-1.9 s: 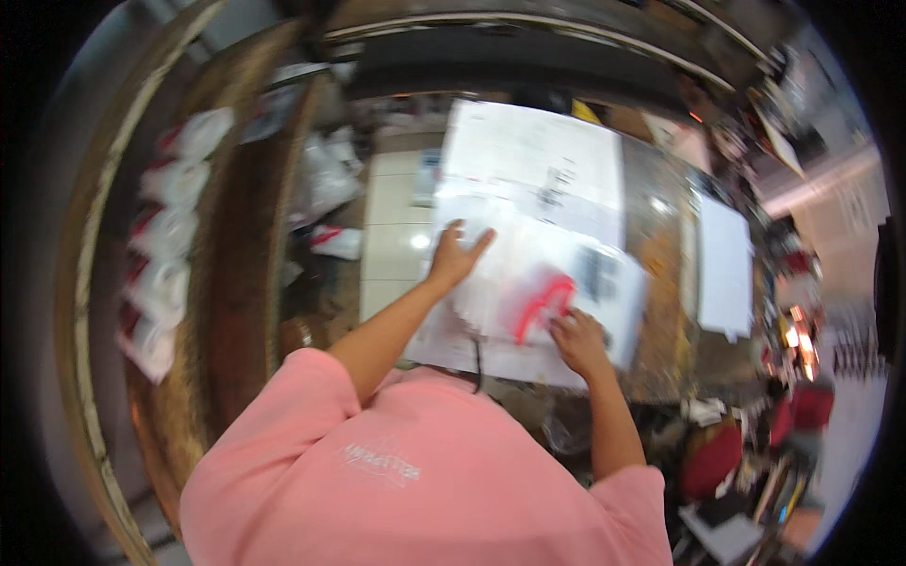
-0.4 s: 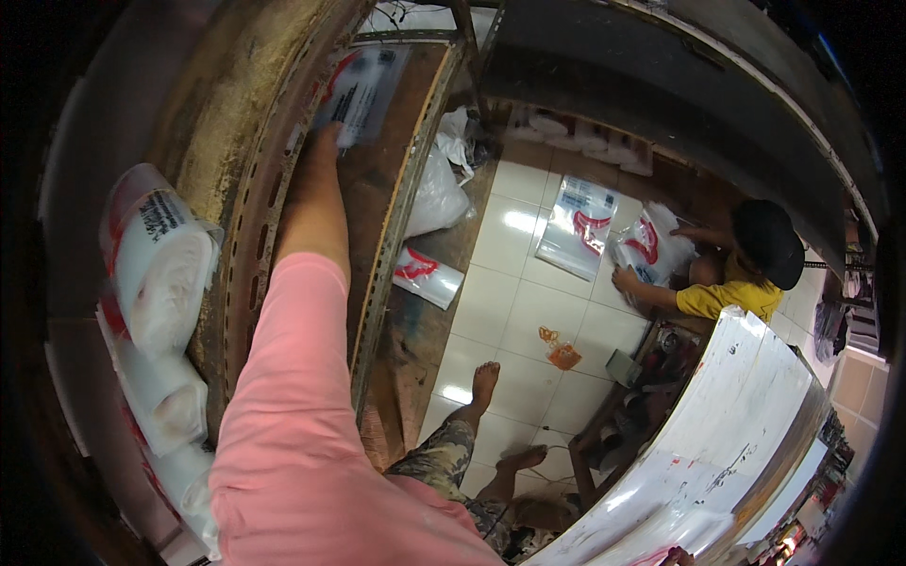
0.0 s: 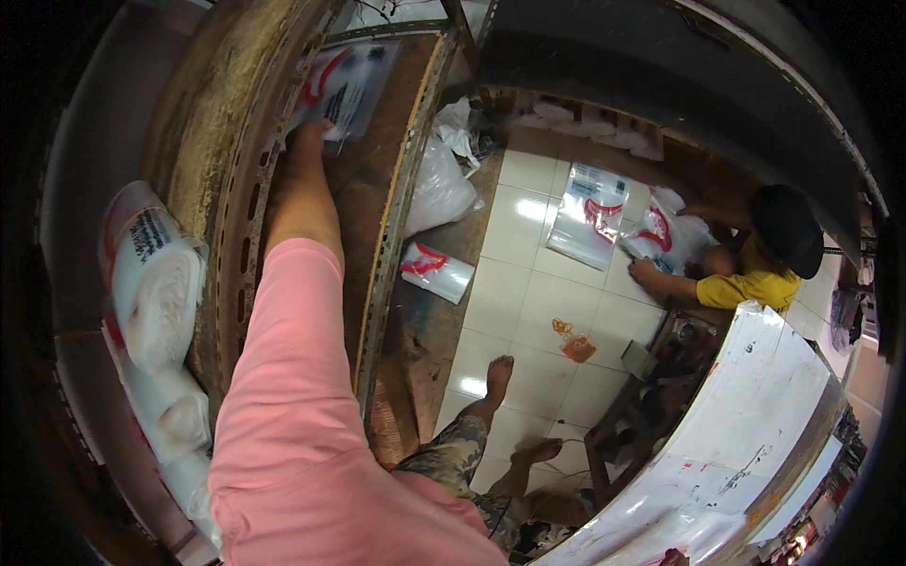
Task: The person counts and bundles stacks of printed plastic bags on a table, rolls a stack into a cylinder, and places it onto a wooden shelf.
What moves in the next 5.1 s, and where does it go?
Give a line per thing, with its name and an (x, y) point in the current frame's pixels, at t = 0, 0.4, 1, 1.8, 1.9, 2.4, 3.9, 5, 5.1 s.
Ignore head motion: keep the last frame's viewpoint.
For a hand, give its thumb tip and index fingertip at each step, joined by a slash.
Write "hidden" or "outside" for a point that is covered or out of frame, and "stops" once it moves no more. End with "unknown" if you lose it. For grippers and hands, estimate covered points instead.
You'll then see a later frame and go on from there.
thin stack of printed plastic bags: (340, 93) (340, 93) (338, 91) (337, 95) (339, 95) (335, 97) (381, 477) outside outside
left hand: (332, 121)/(322, 129) (327, 124)/(317, 132) (327, 125)/(316, 133) (324, 132)/(315, 135) (325, 131)/(315, 134) (321, 134)/(312, 134) (354, 463)/(338, 430) outside outside
right hand: (672, 554)/(669, 555) (673, 543)/(672, 545) (664, 541)/(668, 541) (664, 541)/(659, 545) (663, 539)/(658, 543) (663, 534)/(664, 534) (416, 390)/(412, 380) outside outside

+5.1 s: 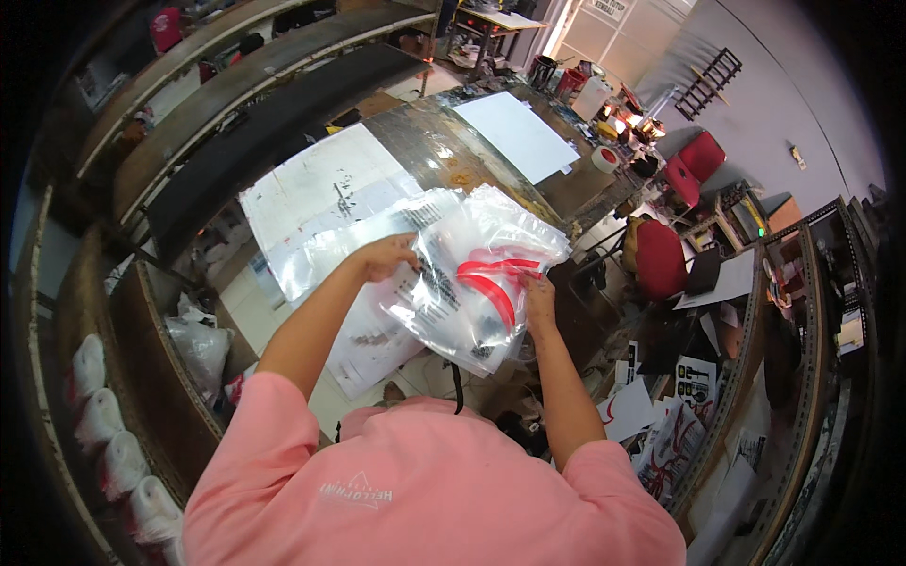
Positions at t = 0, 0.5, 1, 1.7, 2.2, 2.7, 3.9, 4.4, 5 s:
thick stack of printed plastic bags: (351, 258) (351, 258) (351, 258) (351, 258) (351, 258) (351, 258) (421, 260) stops
thin stack of printed plastic bags: (474, 279) (483, 263) (482, 270) (471, 274) (471, 272) (484, 264) (424, 246) stops
left hand: (418, 265)/(432, 251) (423, 241)/(426, 244) (428, 302)/(426, 302) (430, 295)/(420, 293) (427, 295)/(422, 294) (448, 285)/(439, 279) (378, 291)/(391, 277) (363, 295)/(334, 268) (378, 274)/(371, 255)
right hand: (520, 275)/(518, 267) (511, 273)/(509, 272) (505, 289)/(496, 295) (507, 251)/(523, 225) (507, 245)/(503, 231) (523, 238)/(513, 235) (487, 213)/(467, 190) (470, 247)/(489, 213) (468, 246)/(484, 213)

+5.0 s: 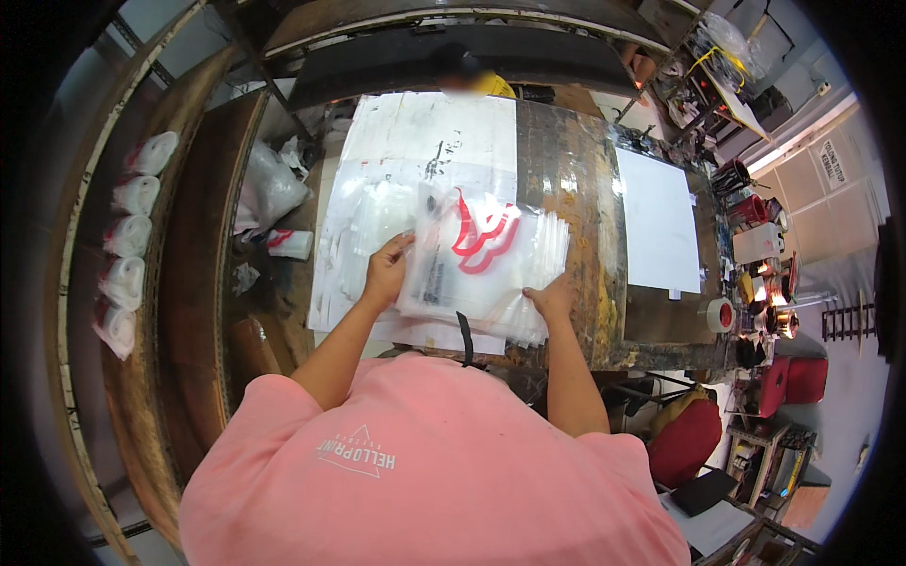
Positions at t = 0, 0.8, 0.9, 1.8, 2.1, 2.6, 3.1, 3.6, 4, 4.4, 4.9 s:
left hand: (410, 256)/(416, 234) (409, 221)/(416, 236) (406, 221)/(414, 232) (407, 217)/(390, 189) (489, 299)/(479, 260) (410, 236)/(398, 200) (390, 244)/(351, 239) (397, 248)/(382, 236) (387, 249)/(381, 230) (410, 250)/(403, 229) (406, 248)/(403, 228)
right hand: (523, 293)/(565, 275) (528, 294)/(568, 276) (524, 292)/(563, 273) (526, 298)/(566, 279) (528, 297)/(568, 279) (521, 295)/(562, 278) (526, 274)/(565, 269) (514, 279)/(547, 269) (513, 276)/(530, 262) (526, 274)/(537, 265) (539, 273)/(556, 258)

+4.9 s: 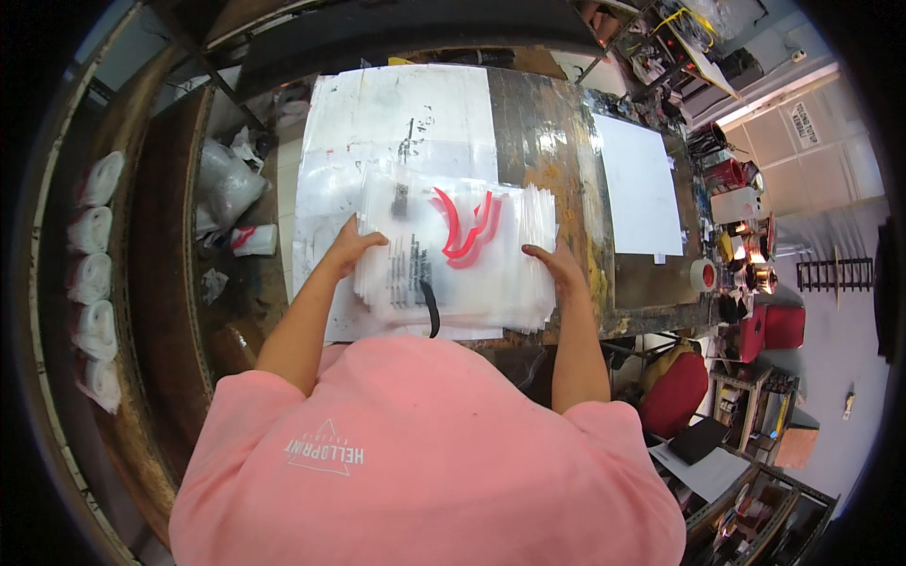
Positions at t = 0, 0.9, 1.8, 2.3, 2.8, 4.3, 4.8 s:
thick stack of printed plastic bags: (456, 252) (455, 254) (454, 268) (435, 263) (439, 263) (554, 255) (545, 248)
left hand: (385, 241)/(377, 217) (393, 231)/(388, 219) (390, 257)/(382, 242) (396, 244)/(392, 240) (417, 237)/(392, 231) (524, 314)/(525, 220) (507, 303)/(509, 204)
right hand: (524, 249)/(538, 230) (521, 258)/(558, 227) (521, 273)/(545, 247) (480, 255)/(509, 241) (465, 274)/(497, 254) (549, 239)/(612, 219) (532, 241)/(607, 202)

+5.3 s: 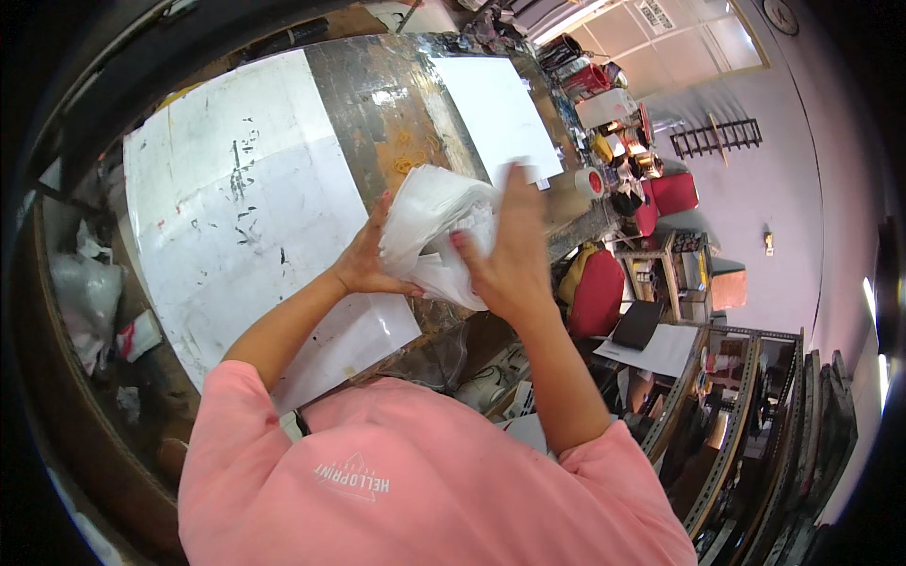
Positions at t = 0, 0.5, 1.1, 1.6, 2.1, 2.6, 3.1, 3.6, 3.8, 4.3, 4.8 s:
thick stack of printed plastic bags: (439, 233) (431, 237) (445, 242) (447, 243) (448, 244) (452, 242) (450, 246) (448, 246) (447, 245) (445, 247) (443, 251)
right hand: (448, 236)/(517, 171) (437, 247)/(507, 177) (468, 229)/(520, 144) (466, 176)/(517, 114) (447, 207)/(468, 138) (506, 198)/(502, 172) (495, 217)/(492, 207) (487, 231)/(477, 216) (485, 240)/(474, 221) (482, 251)/(460, 230) (457, 243)/(494, 167)

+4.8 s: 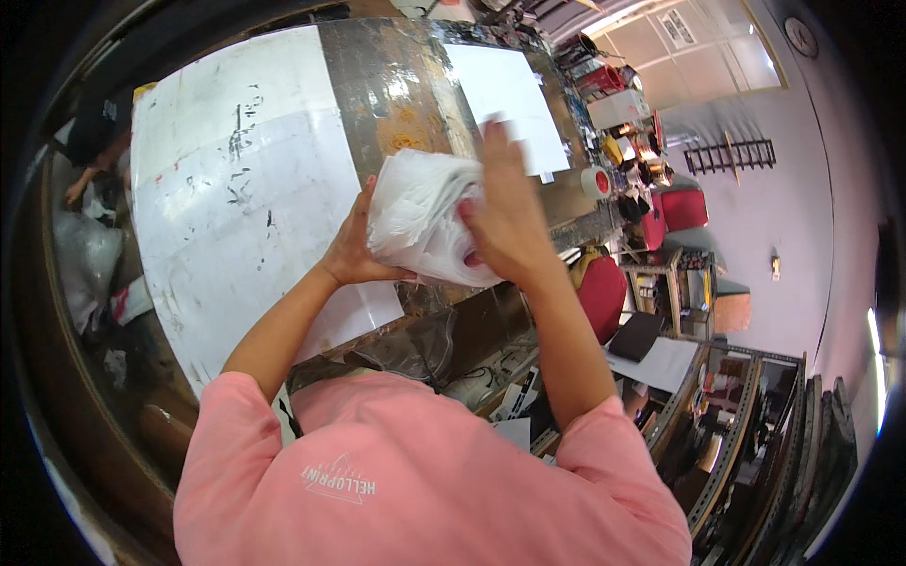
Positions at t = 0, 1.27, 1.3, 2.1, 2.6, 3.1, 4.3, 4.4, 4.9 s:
thick stack of printed plastic bags: (432, 219) (453, 228) (454, 229) (467, 231) (426, 174) (354, 226) (393, 220) (407, 215) (466, 232)
left hand: (411, 278)/(379, 174) (429, 265)/(412, 213) (429, 266)/(411, 213) (483, 274)/(433, 227) (427, 180)/(417, 166) (322, 220)/(345, 211) (405, 249)/(385, 203) (425, 253)/(395, 193) (447, 284)/(430, 190)
right hand: (444, 206)/(490, 131) (480, 240)/(535, 189) (480, 240)/(531, 193) (506, 227)/(528, 212) (527, 188)/(509, 181) (442, 219)/(398, 211) (484, 200)/(433, 194) (477, 181)/(428, 179) (515, 232)/(483, 199)

